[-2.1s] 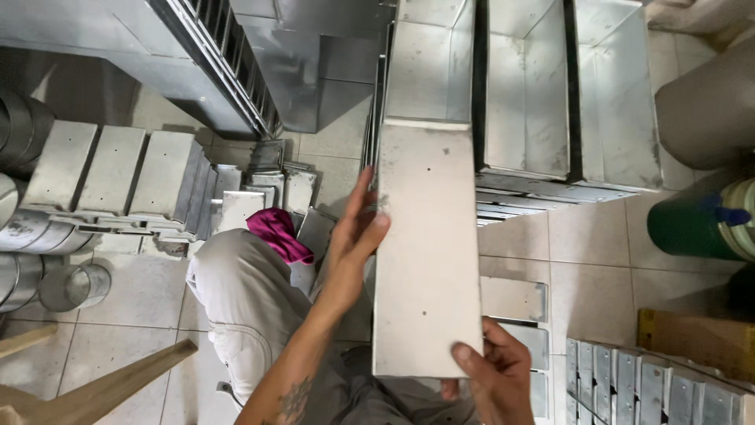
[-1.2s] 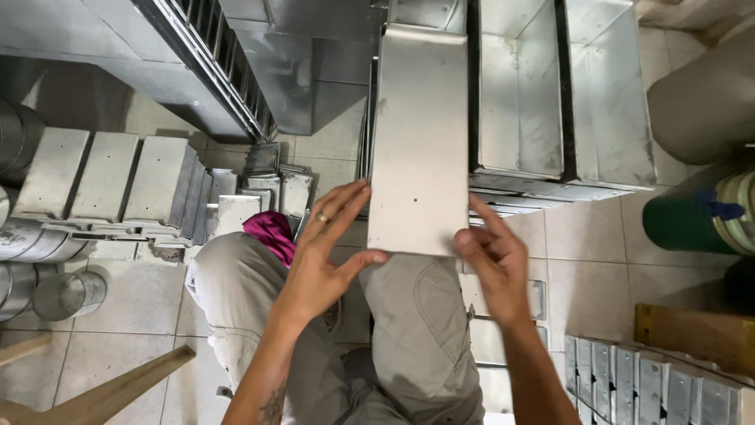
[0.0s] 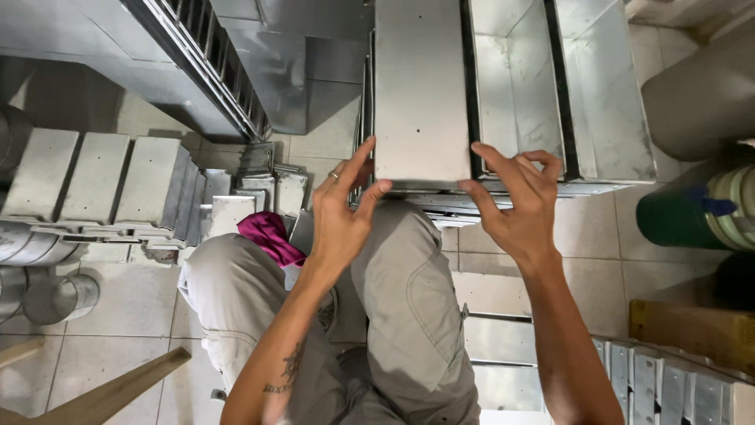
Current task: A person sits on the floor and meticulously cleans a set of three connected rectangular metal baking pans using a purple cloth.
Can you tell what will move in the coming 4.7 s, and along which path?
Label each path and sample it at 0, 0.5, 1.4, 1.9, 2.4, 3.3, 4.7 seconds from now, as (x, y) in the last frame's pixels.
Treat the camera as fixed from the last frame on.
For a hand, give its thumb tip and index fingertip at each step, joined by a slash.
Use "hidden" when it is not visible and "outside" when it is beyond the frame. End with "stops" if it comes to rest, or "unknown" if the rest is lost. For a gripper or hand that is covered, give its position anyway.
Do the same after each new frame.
flat metal pan lid: (421, 77) (417, 80) (392, 102) stops
metal pan lid with dark stains: (300, 234) (300, 234) (300, 234) (300, 234) (300, 234) (300, 234) (278, 269)
purple cloth: (269, 236) (269, 236) (269, 236) (269, 236) (269, 236) (269, 236) (299, 228)
left hand: (389, 191)/(373, 149) (393, 184)/(374, 144) (295, 196)/(291, 191) (302, 280)/(294, 271) (287, 252)/(293, 251) (286, 302)/(285, 293) (306, 280)/(287, 261)
right hand: (460, 189)/(474, 155) (460, 183)/(474, 155) (300, 254)/(286, 251) (293, 259)/(293, 246) (288, 252)/(284, 240) (299, 252)/(294, 241) (303, 240)/(314, 246)

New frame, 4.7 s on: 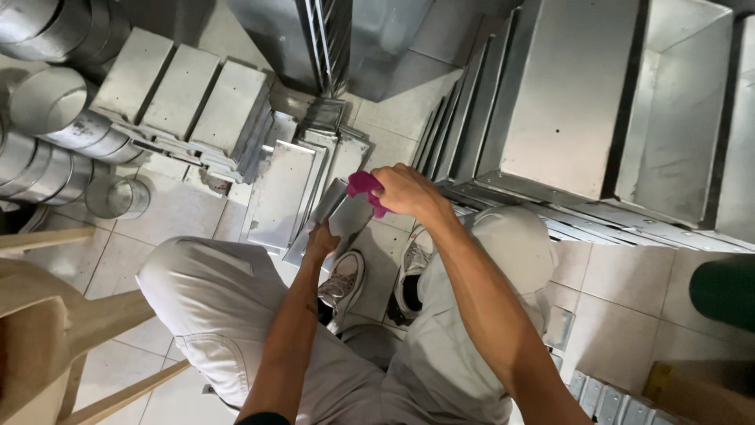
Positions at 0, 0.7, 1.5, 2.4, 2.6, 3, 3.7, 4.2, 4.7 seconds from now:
metal pan lid with dark stains: (330, 224) (327, 222) (348, 112) (326, 175) (321, 175) (343, 185) (362, 201) (338, 184) (315, 168)
purple cloth: (367, 190) (365, 195) (388, 134) (373, 144) (413, 125) (331, 158) (350, 126) (367, 129) (363, 162)
left hand: (344, 243)/(329, 220) (344, 253)/(343, 243) (330, 166)/(333, 156) (281, 145)/(307, 133) (289, 156)/(319, 126) (302, 157)/(337, 141) (324, 158)/(355, 147) (308, 162)/(335, 140) (269, 160)/(300, 125)
right hand: (371, 203)/(380, 212) (367, 206)/(368, 208) (398, 135)/(396, 122) (361, 139)/(364, 168) (424, 114)/(413, 137) (334, 201)/(310, 174) (370, 148)/(354, 117) (340, 176)/(351, 122) (350, 190)/(348, 186)

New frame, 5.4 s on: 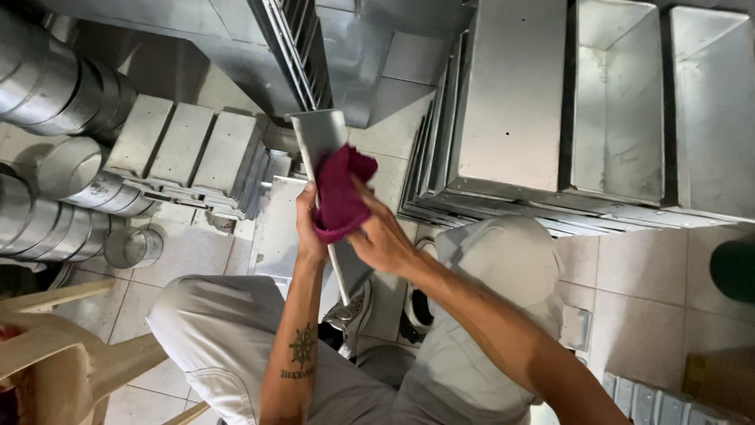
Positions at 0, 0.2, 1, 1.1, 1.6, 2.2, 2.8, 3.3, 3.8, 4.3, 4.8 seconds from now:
metal pan lid with dark stains: (334, 207) (363, 221) (350, 220) (338, 209) (335, 203) (248, 187) (247, 192) (279, 193) (317, 198) (296, 201) (319, 185)
purple cloth: (342, 191) (378, 141) (398, 133) (403, 136) (330, 187) (310, 221) (317, 237) (359, 161) (341, 161) (340, 204) (352, 188)
left hand: (311, 189)/(343, 183) (339, 186)/(365, 182) (324, 201)/(346, 201) (300, 197)/(321, 196) (295, 196)/(310, 176) (201, 197)/(248, 145) (199, 203)/(245, 149) (240, 189)/(288, 151) (287, 194)/(317, 184) (269, 196)/(294, 182) (292, 184)/(239, 152)
right hand: (341, 230)/(327, 198) (364, 188)/(356, 147) (403, 159)/(387, 162) (401, 157)/(390, 169) (326, 217)/(315, 189) (320, 269)/(307, 268) (329, 252)/(332, 252) (373, 183)/(373, 166) (348, 186)/(355, 174) (342, 201)/(342, 190) (357, 184)/(360, 161)

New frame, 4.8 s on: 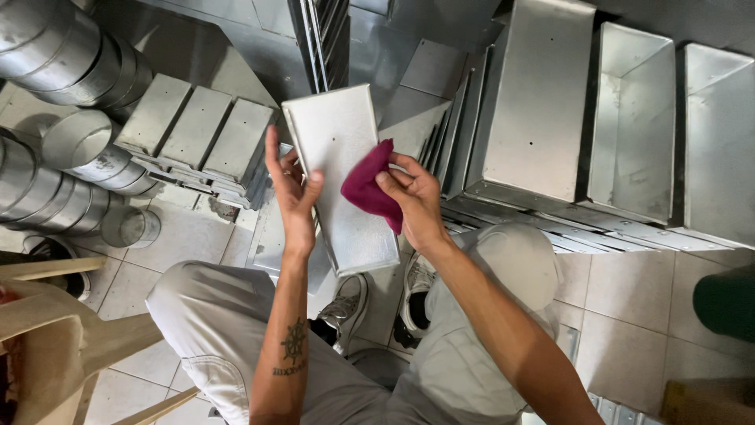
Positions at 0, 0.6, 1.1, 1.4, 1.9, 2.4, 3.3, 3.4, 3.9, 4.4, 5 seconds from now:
metal pan lid with dark stains: (342, 179) (349, 205) (370, 228) (378, 239) (379, 236) (384, 237) (307, 182) (323, 182) (317, 191) (382, 198) (381, 212)
purple cloth: (373, 187) (353, 201) (368, 166) (377, 176) (378, 169) (372, 164) (353, 241) (355, 243) (369, 247) (392, 251) (386, 186)
left hand: (320, 175)/(269, 139) (347, 181)/(328, 141) (370, 203)/(391, 197) (369, 202)/(401, 219) (368, 200)/(391, 191) (383, 203)/(406, 195) (296, 190)/(337, 166) (320, 197)/(333, 168) (302, 212)/(319, 182) (378, 197)/(366, 150) (352, 223)/(367, 220)
right hand: (378, 183)/(383, 161) (360, 194)/(363, 182) (374, 187)/(370, 152) (371, 193)/(362, 157) (376, 186)/(370, 146) (379, 188)/(370, 146) (337, 309)/(338, 258) (343, 278)/(340, 233) (378, 252)/(368, 232) (381, 271)/(377, 244) (376, 207)/(374, 174)

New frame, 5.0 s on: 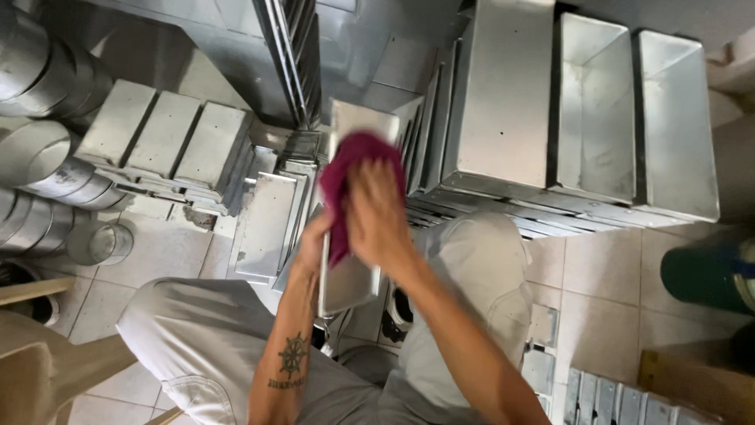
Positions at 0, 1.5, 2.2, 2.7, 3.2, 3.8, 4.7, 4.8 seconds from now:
metal pan lid with dark stains: (357, 210) (577, 287) (574, 293) (614, 261) (618, 176) (612, 102) (615, 109) (615, 109)
purple cloth: (359, 183) (498, 419) outside (581, 419) (566, 310) (595, 249) (300, 192) (309, 188)
left hand: (328, 223)/(343, 219) (514, 341)/(511, 286) (515, 361)/(507, 307) (565, 397)/(549, 305) (554, 290)/(547, 236) (554, 195)/(551, 159) (280, 168)/(281, 175) (288, 168)/(289, 168)
right hand: (351, 204)/(346, 171) (533, 398)/(527, 366) (559, 404)/(567, 369) (598, 379)/(609, 341) (599, 274)/(611, 244) (595, 208)/(628, 205) (328, 219)/(330, 211) (334, 204)/(335, 199)

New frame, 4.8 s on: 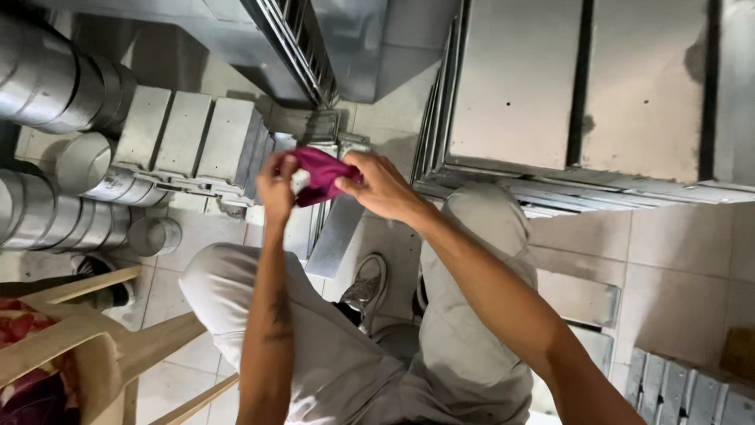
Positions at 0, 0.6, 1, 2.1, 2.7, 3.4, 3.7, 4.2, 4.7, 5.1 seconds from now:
flat metal pan lid: (335, 234) (335, 234) (344, 229) (352, 170) (352, 183) (308, 156) (331, 167) (358, 199) (283, 166) (238, 161)
purple cloth: (319, 175) (346, 170) (358, 178) (361, 105) (362, 108) (334, 183) (335, 157) (361, 108) (310, 162) (315, 212)
left hand: (297, 155)/(299, 154) (339, 255)/(326, 233) (348, 242)/(344, 248) (337, 206)/(333, 190) (341, 207)/(338, 190) (297, 188)/(316, 159) (303, 200)/(329, 194) (344, 215)/(360, 208) (277, 184)/(326, 158) (236, 185)/(270, 143)
right hand: (342, 191)/(344, 185) (341, 161)/(344, 159) (342, 166)/(345, 163) (342, 159)/(337, 124) (344, 154)/(334, 126) (335, 214)/(324, 203) (345, 182)/(327, 170) (355, 149)/(358, 100) (326, 196)/(310, 162) (334, 237)/(320, 235)

